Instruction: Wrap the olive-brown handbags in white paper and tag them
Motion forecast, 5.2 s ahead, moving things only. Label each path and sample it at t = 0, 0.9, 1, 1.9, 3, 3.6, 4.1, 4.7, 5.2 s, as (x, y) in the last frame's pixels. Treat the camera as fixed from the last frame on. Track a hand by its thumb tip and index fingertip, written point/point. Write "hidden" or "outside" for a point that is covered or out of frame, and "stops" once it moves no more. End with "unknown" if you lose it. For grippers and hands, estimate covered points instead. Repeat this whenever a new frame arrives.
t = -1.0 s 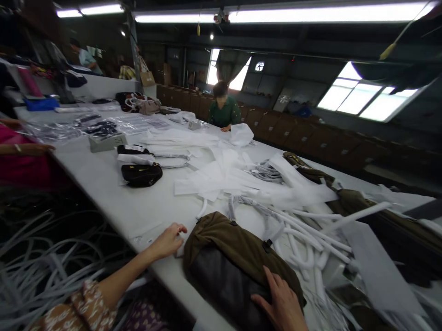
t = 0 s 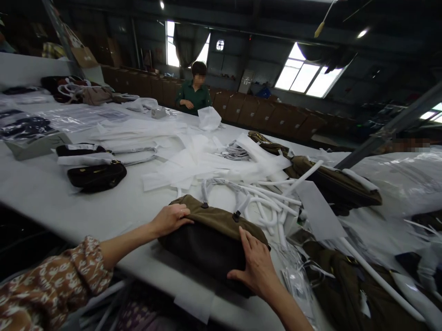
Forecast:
olive-brown handbag: (211, 244) (213, 234) (215, 236) (215, 229) (211, 238) (213, 235) (215, 230) (217, 231) (217, 237)
left hand: (192, 223)/(187, 222) (193, 281)/(208, 263) (194, 280)/(208, 263) (202, 238)/(201, 239) (186, 253)/(197, 248) unknown
right hand: (229, 269)/(240, 229) (231, 248)/(223, 236) (229, 249)/(224, 249) (211, 270)/(210, 252) (232, 282)/(232, 279) (218, 263)/(221, 245) (226, 247)/(223, 236) (230, 255)/(223, 242) (231, 260)/(228, 246)

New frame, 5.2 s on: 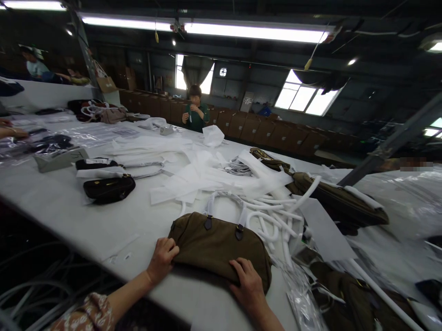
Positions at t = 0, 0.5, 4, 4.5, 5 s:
white wrapping paper sheet: (266, 183) (266, 183) hidden (254, 175) (248, 185)
white foam tube: hidden hidden hidden (264, 184) (279, 223)
left hand: (171, 254)/(177, 255) (194, 259)/(215, 256) unknown

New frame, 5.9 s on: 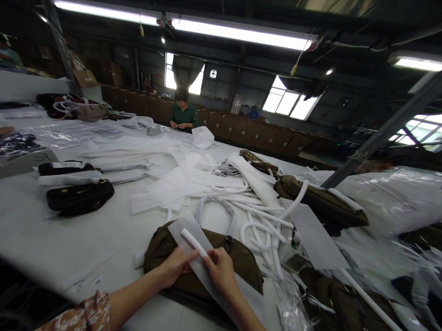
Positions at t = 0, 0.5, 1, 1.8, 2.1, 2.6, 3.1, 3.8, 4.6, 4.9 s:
olive-brown handbag: (202, 270) (202, 270) (202, 270) (202, 270) (202, 270) (202, 270) (202, 270) (202, 270) (208, 280) (211, 285)
white wrapping paper sheet: (211, 268) (207, 262) (204, 265) (207, 263) (211, 272) (211, 267) (204, 269) (209, 263) outside (195, 299)
white foam tube: (206, 257) (202, 254) (207, 265) (207, 257) (214, 245) (210, 245) (203, 260) (207, 265) (200, 325) hidden
left hand: (199, 251)/(200, 247) (196, 249)/(197, 245) (198, 247)/(197, 246) (200, 248)/(200, 251) (200, 249)/(199, 248) (199, 252)/(199, 247) (201, 249)/(199, 248) (201, 247)/(199, 250) (207, 283)/(218, 273) (218, 279)/(224, 269)
right hand: (206, 257)/(206, 257) (204, 257)/(209, 264) (208, 255)/(212, 266) (208, 268)/(210, 259) (219, 257)/(213, 255) (215, 252)/(207, 252) (212, 258)/(206, 260) (202, 270)/(203, 262) outside/(215, 328) (211, 299)/(205, 290)

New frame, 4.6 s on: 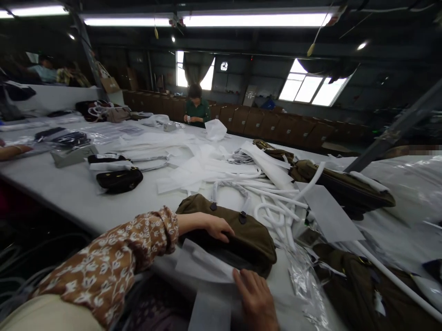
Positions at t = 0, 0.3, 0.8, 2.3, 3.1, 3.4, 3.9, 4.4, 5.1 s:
olive-brown handbag: (227, 234) (229, 236) (223, 231) (212, 222) (215, 229) (221, 228) (219, 224) (220, 231) (221, 232)
white wrapping paper sheet: (211, 269) (216, 251) (218, 260) hidden (220, 256) stops
long white paper strip: (211, 311) (211, 311) (211, 311) (230, 196) (239, 208) (234, 182) (233, 180) (226, 230) (226, 235)
left hand: (225, 242)/(234, 236) (235, 237)/(240, 232) (216, 267)/(233, 245) (218, 253)/(235, 242) (215, 260)/(232, 250) (219, 255)/(234, 250) (220, 248)/(229, 244) (219, 257)/(232, 249) (225, 268)/(232, 244)
right hand: (247, 282)/(234, 270) (229, 254)/(224, 248) (226, 253)/(222, 252) (230, 191)/(234, 190) (240, 215)/(237, 215) (241, 177)/(242, 183) (239, 167)/(239, 171) (239, 254)/(233, 239) (245, 254)/(234, 236)

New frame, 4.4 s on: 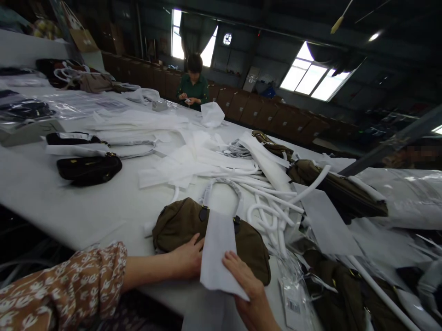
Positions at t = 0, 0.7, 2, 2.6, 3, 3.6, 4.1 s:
left hand: (207, 270)/(222, 261) (213, 282)/(223, 255) (213, 268)/(221, 253) (210, 266)/(220, 253) (205, 264)/(216, 254) (208, 263)/(217, 254) (207, 259)/(207, 262)
right hand: (232, 275)/(225, 255) (238, 271)/(226, 249) outside/(208, 313) (226, 294)/(225, 272) (232, 307)/(219, 286) (229, 285)/(216, 277) (229, 256)/(226, 259)

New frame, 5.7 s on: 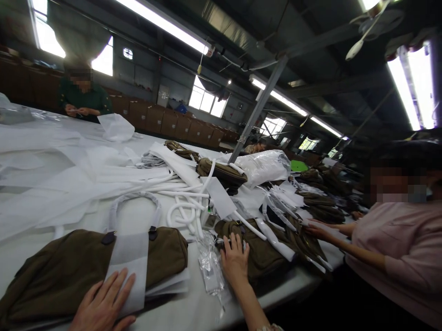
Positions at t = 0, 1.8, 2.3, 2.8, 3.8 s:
white wrapping paper sheet: (220, 197) (220, 197) (243, 194) (234, 215) (228, 226)
olive-brown handbag: (252, 250) (261, 241) stops
right hand: (226, 248)/(224, 237) (216, 235)/(221, 235) (252, 205)/(253, 205) (240, 223)/(238, 216) (217, 242)/(217, 249)

